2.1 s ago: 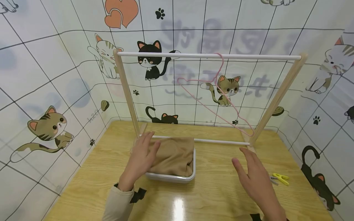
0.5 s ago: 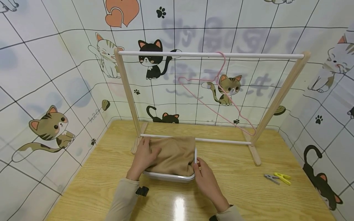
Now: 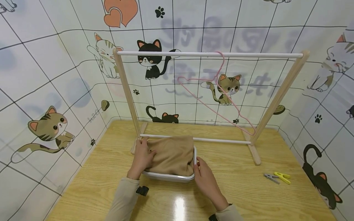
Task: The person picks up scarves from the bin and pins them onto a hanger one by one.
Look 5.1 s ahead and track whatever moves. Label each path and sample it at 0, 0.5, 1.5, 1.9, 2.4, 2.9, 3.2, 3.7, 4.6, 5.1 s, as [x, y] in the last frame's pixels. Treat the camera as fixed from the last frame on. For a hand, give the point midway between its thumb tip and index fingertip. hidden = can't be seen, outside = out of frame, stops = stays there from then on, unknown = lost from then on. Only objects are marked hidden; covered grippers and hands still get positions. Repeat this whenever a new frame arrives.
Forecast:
tan fringed scarf: [171, 155] [170, 156] [172, 156] [170, 154] [170, 156] [171, 153] [171, 149] [172, 144] stops
left hand: [155, 143] [151, 142] [160, 152] [156, 142] [161, 143] [159, 137] [159, 129] [162, 119] stops
right hand: [197, 161] [197, 162] [195, 165] [195, 165] [196, 165] [196, 164] [196, 164] [199, 164] [258, 133] [249, 122]

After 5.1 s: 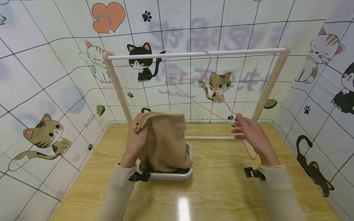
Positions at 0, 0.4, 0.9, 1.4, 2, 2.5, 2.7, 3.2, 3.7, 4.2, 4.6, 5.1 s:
tan fringed scarf: [165, 142] [165, 143] [164, 143] [165, 143] [166, 143] [166, 143] [167, 143] [171, 139] [179, 140] [180, 137] [180, 144] [180, 147]
pink wire hanger: [206, 94] [203, 93] [202, 93] [204, 91] [210, 93] [205, 96] [202, 102] [192, 114] [191, 116] [189, 119] stops
left hand: [154, 117] [154, 118] [153, 118] [154, 118] [155, 118] [155, 119] [156, 119] [160, 111] [176, 110] [183, 103] [187, 115] [169, 122]
right hand: [238, 117] [233, 116] [228, 115] [231, 117] [234, 122] [230, 125] [227, 130] [222, 138] [223, 142] [223, 149] [222, 150] [223, 147]

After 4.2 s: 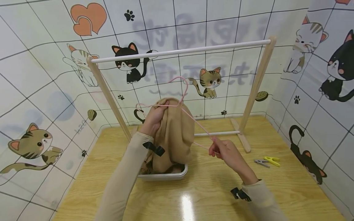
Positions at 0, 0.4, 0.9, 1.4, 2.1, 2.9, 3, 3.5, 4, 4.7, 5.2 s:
tan fringed scarf: [172, 136] [173, 143] [172, 147] [171, 148] [175, 141] [175, 145] [175, 145] [174, 143] [172, 142] [172, 145] [174, 149]
pink wire hanger: [179, 118] [176, 121] [177, 120] [177, 119] [185, 114] [186, 114] [185, 114] [181, 116] [181, 116] [180, 116] [177, 119]
left hand: [173, 102] [178, 114] [160, 122] [161, 137] [174, 116] [168, 131] [168, 134] [166, 119] [167, 113] [155, 112] [156, 120]
right hand: [215, 146] [214, 147] [214, 143] [213, 143] [219, 143] [220, 142] [220, 141] [217, 144] [219, 146] stops

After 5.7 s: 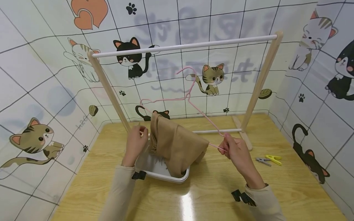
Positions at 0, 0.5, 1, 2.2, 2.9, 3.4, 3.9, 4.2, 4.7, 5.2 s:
tan fringed scarf: [177, 144] [176, 144] [177, 138] [216, 129] [214, 145] [214, 150] [216, 155] [211, 154] [209, 157] [208, 158]
pink wire hanger: [186, 113] [186, 112] [195, 107] [235, 98] [224, 109] [216, 111] [214, 114] [217, 112] [211, 115] [205, 115]
white plastic bin: [163, 163] [164, 163] [158, 162] [155, 156] [151, 159] stops
left hand: [148, 128] [145, 150] [139, 152] [134, 149] [161, 162] [169, 151] [184, 131] [178, 127] [192, 133] [215, 138]
right hand: [229, 143] [229, 141] [238, 138] [282, 134] [276, 135] [275, 134] [277, 134] [279, 135] [274, 135] [268, 133]

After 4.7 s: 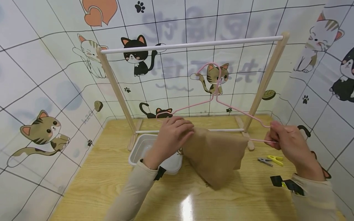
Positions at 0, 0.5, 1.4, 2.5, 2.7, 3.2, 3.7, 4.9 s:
tan fringed scarf: [212, 154] [211, 155] [210, 158] [211, 152] [212, 155] [215, 154] [215, 154] [213, 161]
pink wire hanger: [215, 113] [209, 113] [200, 113] [208, 109] [207, 111] [211, 111] [213, 112] [206, 118]
left hand: [196, 130] [219, 136] [237, 137] [190, 125] [191, 128] [194, 129] [170, 113] [164, 134]
right hand: [277, 134] [272, 132] [261, 132] [270, 131] [271, 132] [274, 132] [277, 131] [270, 127]

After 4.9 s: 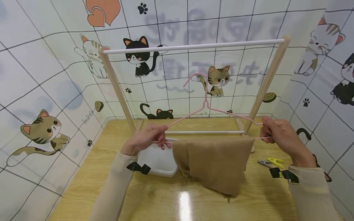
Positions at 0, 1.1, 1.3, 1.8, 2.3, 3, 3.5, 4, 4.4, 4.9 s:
tan fringed scarf: [214, 163] [211, 163] [210, 161] [209, 158] [206, 156] stops
pink wire hanger: [207, 120] [204, 119] [204, 119] [203, 115] stops
left hand: [165, 135] [160, 132] [158, 131] [159, 130] [155, 130] stops
right hand: [271, 129] [266, 126] [267, 126] [279, 131] [278, 148] [271, 160] [270, 163] [269, 166] [267, 165] [270, 165]

